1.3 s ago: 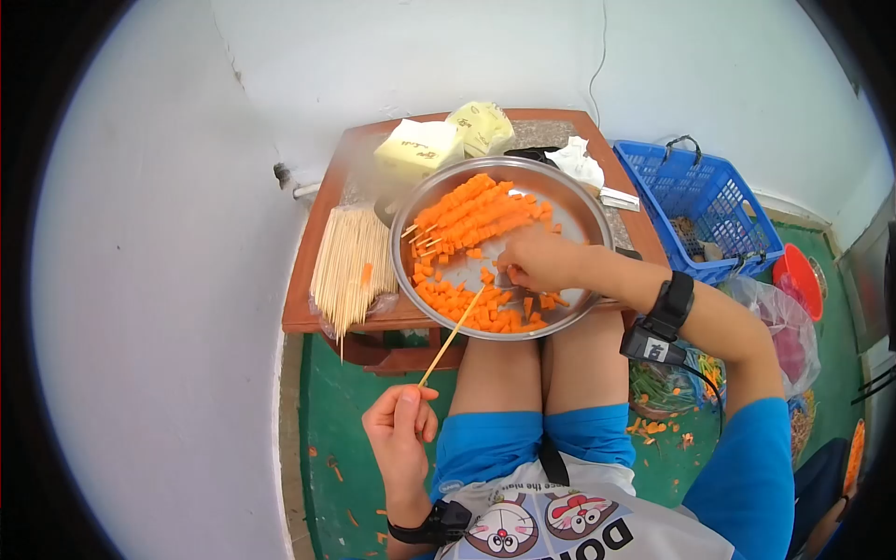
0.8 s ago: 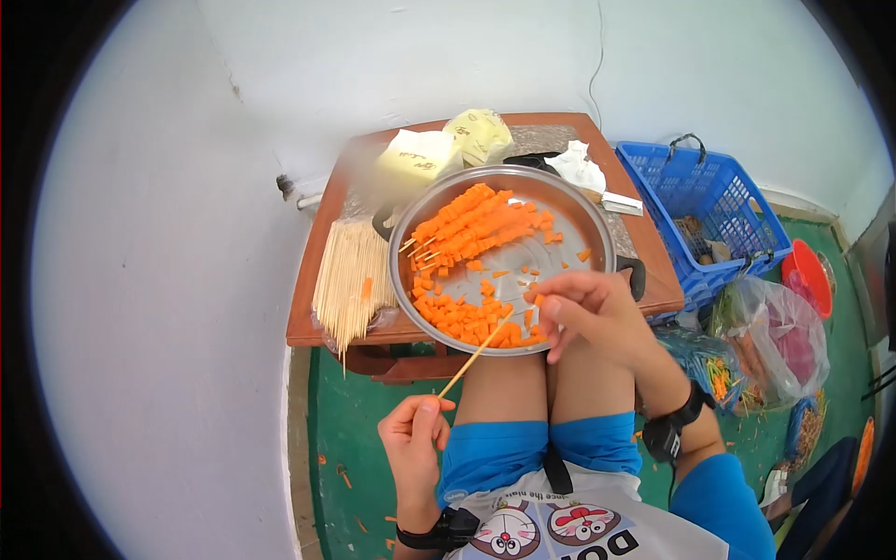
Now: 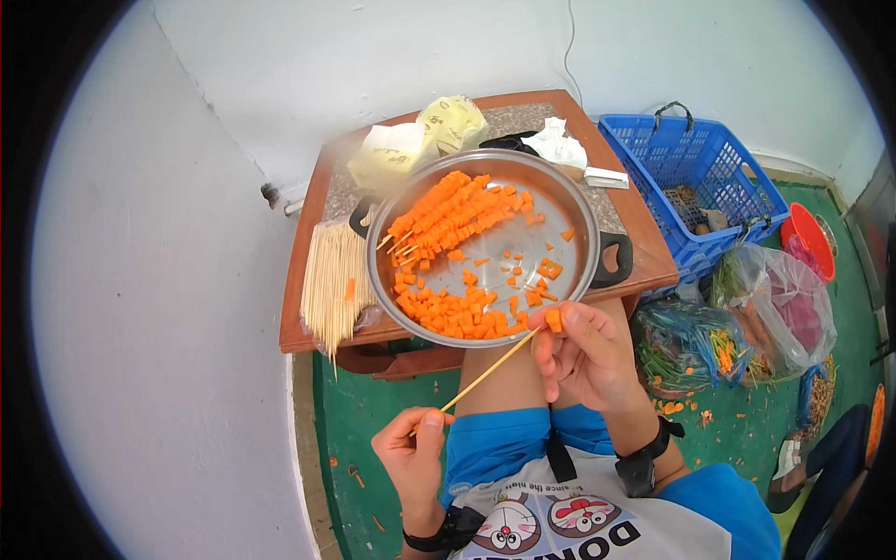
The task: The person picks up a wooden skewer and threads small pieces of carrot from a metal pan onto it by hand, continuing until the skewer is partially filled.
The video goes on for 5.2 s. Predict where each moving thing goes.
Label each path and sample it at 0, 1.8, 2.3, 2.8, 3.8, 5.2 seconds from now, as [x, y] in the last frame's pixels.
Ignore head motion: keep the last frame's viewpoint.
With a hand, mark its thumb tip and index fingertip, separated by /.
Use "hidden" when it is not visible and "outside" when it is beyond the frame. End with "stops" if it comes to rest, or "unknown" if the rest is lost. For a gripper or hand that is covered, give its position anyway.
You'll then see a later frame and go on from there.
wooden skewer: [484, 375] [423, 375] [437, 370] [478, 374] [487, 382] [492, 393]
carrot piece: hidden hidden [495, 291] [538, 314] [542, 328] [554, 352]
left hand: [433, 410]/[445, 418] [384, 418]/[404, 427] [394, 411]/[413, 423] [427, 411]/[442, 423] [434, 418]/[447, 428] [451, 419]/[461, 433]
right hand: [577, 305]/[533, 321] [505, 300]/[500, 295] [507, 295]/[491, 288] [560, 314]/[529, 304] [563, 327]/[534, 321] [565, 373]/[555, 353]

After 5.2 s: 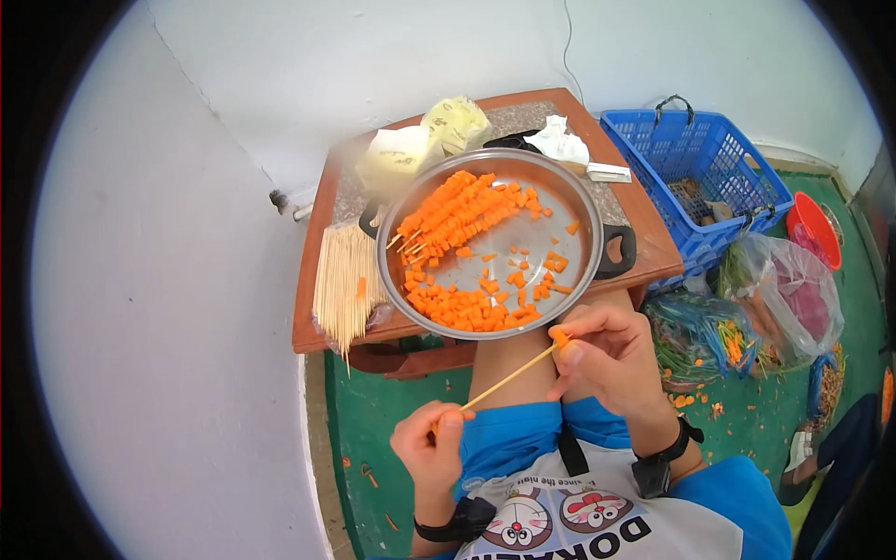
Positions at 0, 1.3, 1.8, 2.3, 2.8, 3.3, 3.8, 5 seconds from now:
wooden skewer: [501, 382] [545, 352] [553, 358] [552, 376] [531, 369] [544, 364] [544, 367] [541, 326]
carrot piece: [435, 427] [482, 392] [496, 409] [487, 418] [471, 401] [485, 400] [488, 400] [514, 405]
carrot piece: [559, 337] [610, 302] [607, 296] [613, 325] [599, 324] [610, 313] [608, 316] [514, 395]
left hand: [462, 408]/[471, 422] [470, 399]/[494, 408] [477, 409]/[495, 416] [475, 418]/[488, 425] [460, 399]/[475, 410] [473, 403]/[488, 416] [479, 401]/[493, 416] [512, 405]/[530, 410]
right hand: [570, 358]/[560, 339] [615, 313]/[601, 304] [620, 301]/[606, 299] [622, 330]/[611, 319] [608, 324]/[598, 323] [623, 312]/[606, 307] [623, 310]/[612, 313] [530, 387]/[521, 384]

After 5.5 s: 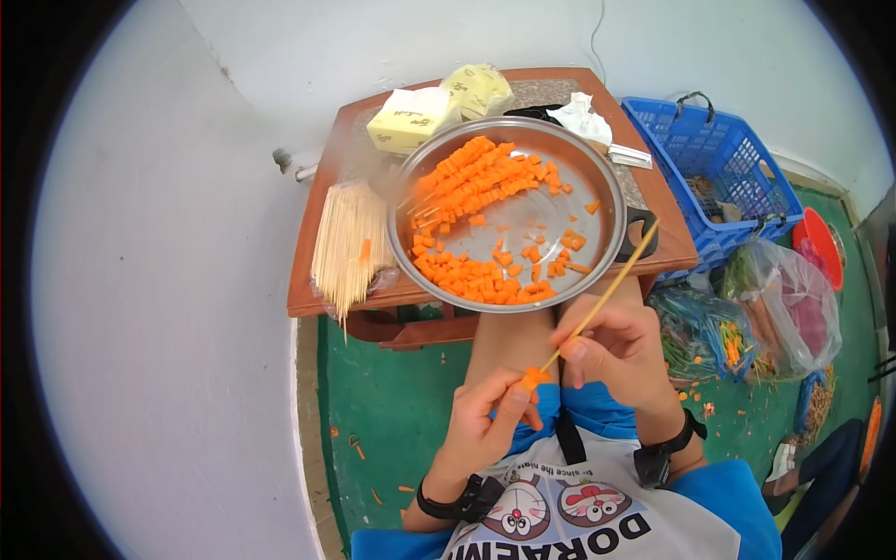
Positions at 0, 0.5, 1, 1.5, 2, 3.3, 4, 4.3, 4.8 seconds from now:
wooden skewer: [588, 316] [513, 339] [455, 322] [453, 335] [515, 356] [522, 374] [524, 377] [532, 378] [532, 386]
carrot piece: [528, 384] [474, 396] [466, 401] [458, 406] [451, 411] [444, 425] [449, 419] stops
carrot piece: [533, 375] [478, 391] [470, 396] [463, 401] [455, 405] [450, 422] [455, 416] hidden hidden
carrot piece: hidden hidden hidden hidden [570, 296] [594, 321] [595, 331] [603, 340] [609, 350]
left hand: [523, 386]/[534, 384] [487, 392]/[495, 379] [426, 375]/[442, 381] [425, 380]/[442, 385] [479, 387]/[484, 394] [479, 404]/[481, 405] [483, 396]/[485, 404] [484, 397]/[497, 413] [489, 401]/[485, 398]
right hand: [569, 348]/[553, 331] [556, 311]/[552, 297] [539, 256]/[539, 250] [541, 232]/[543, 226] [593, 291]/[558, 278] [608, 327]/[574, 300] [607, 334]/[581, 308] [609, 350]/[588, 323] [610, 363]/[597, 332]

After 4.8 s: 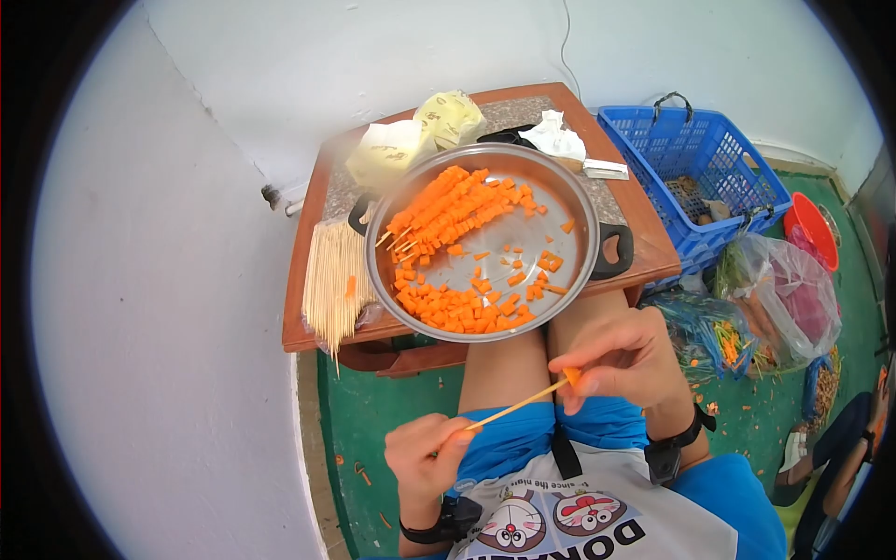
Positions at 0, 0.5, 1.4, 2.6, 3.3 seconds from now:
wooden skewer: [508, 410] [511, 404] [540, 355] [546, 385] [421, 352]
carrot piece: [435, 442] [437, 441] [476, 404] [475, 417] [404, 410]
carrot piece: hidden hidden [483, 399] [482, 414] [406, 405]
carrot piece: [573, 375] [569, 371] [524, 367] [483, 412] [407, 400]
left hand: [466, 427]/[465, 423] [469, 425]/[474, 427] [462, 405]/[482, 413] [476, 412]/[506, 424] [402, 409]/[423, 392]
right hand: [575, 387]/[559, 358] [572, 375]/[552, 350] [531, 377]/[513, 353] [499, 426]/[476, 397] [510, 308]/[506, 300]

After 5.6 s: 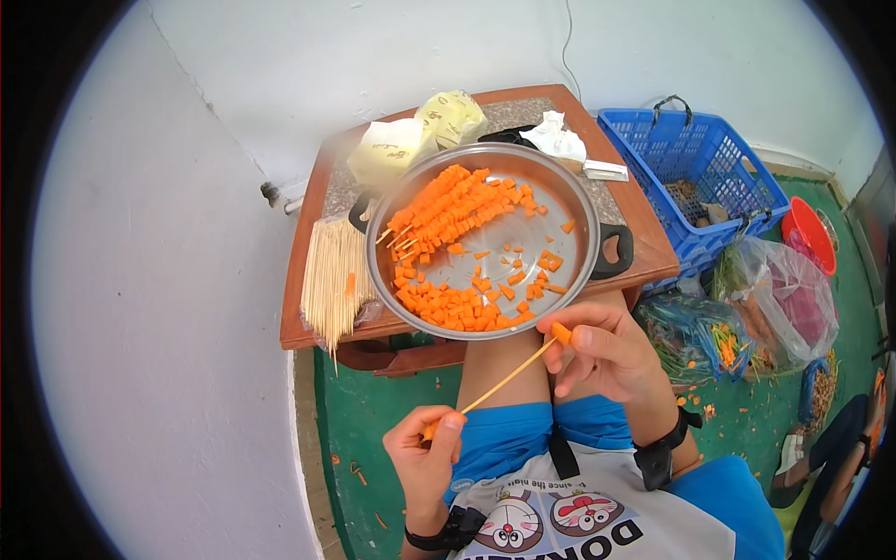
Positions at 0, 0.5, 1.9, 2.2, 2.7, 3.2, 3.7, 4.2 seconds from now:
wooden skewer: [498, 385] [497, 386] [498, 410] [495, 397] [511, 392] [536, 351] [547, 362] [457, 369]
carrot piece: [427, 435] [427, 434] hidden [422, 433] [440, 419] [473, 398] [477, 406] [433, 417]
carrot piece: [431, 431] [431, 430] hidden [428, 430] [454, 412] [479, 394] [482, 403] [435, 412]
carrot piece: [435, 427] [435, 427] hidden [432, 428] [459, 409] [486, 390] [488, 398] [438, 408]
carrot piece: [561, 333] [559, 332] [561, 386] [553, 366] [519, 387] [507, 372] [491, 394] [441, 404]
left hand: [452, 414]/[456, 421] [452, 411]/[459, 422] [455, 418]/[462, 429] [453, 415]/[454, 421] [468, 405]/[478, 417] [455, 395]/[477, 416] [460, 398]/[482, 423] [419, 397]/[452, 397]
right hand: [581, 328]/[541, 321] [579, 328]/[540, 321] [576, 401]/[555, 371] [561, 379]/[542, 344] [529, 398]/[508, 373] [516, 382]/[499, 358] [502, 405]/[480, 383] [514, 292]/[506, 276]

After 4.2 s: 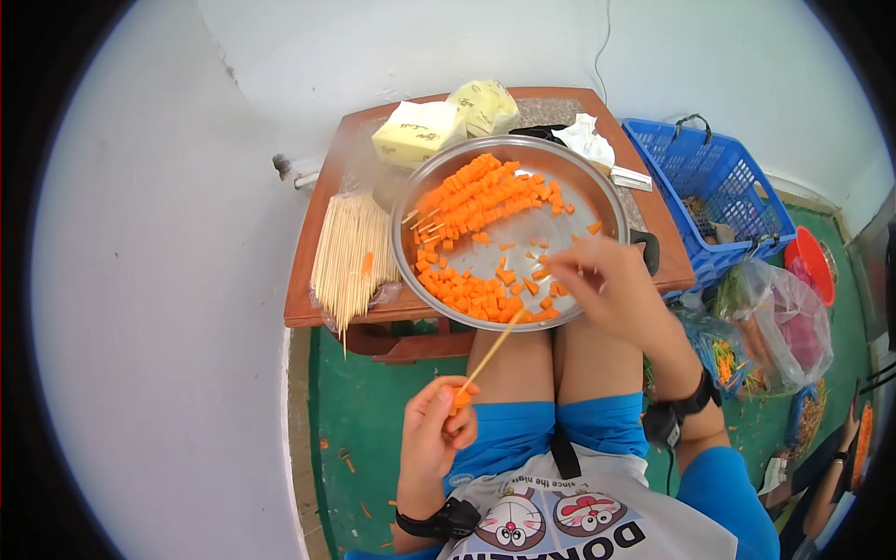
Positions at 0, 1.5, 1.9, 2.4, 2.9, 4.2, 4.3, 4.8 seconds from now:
wooden skewer: [484, 360] [469, 365] [462, 357] [536, 384] [543, 387] [544, 408] [547, 402] [556, 383]
carrot piece: [455, 409] hidden [409, 423] [451, 443] [459, 445] hidden hidden hidden
carrot piece: [458, 403] hidden hidden [457, 440] [464, 442] hidden hidden hidden
carrot piece: [462, 399] hidden hidden [462, 436] [470, 438] hidden hidden hidden
carrot piece: [465, 395] hidden hidden [466, 432] [475, 435] [479, 436] [480, 435] [483, 429]
carrot piece: hidden hidden [577, 252] [604, 320] [617, 329] [628, 378] [625, 361] [623, 348]
left hand: [444, 386]/[475, 389] [450, 397]/[461, 406] [428, 394]/[434, 398] [495, 412]/[486, 418] [503, 411]/[495, 420] [519, 416]/[517, 422] [525, 418]/[513, 407] [520, 404]/[516, 406]
right hand: [554, 285]/[546, 269] [557, 243]/[551, 239] [591, 251]/[574, 233] [624, 312]/[592, 314] [638, 324]/[607, 318] [628, 395]/[621, 366] [628, 375]/[620, 349] [630, 359]/[615, 339]

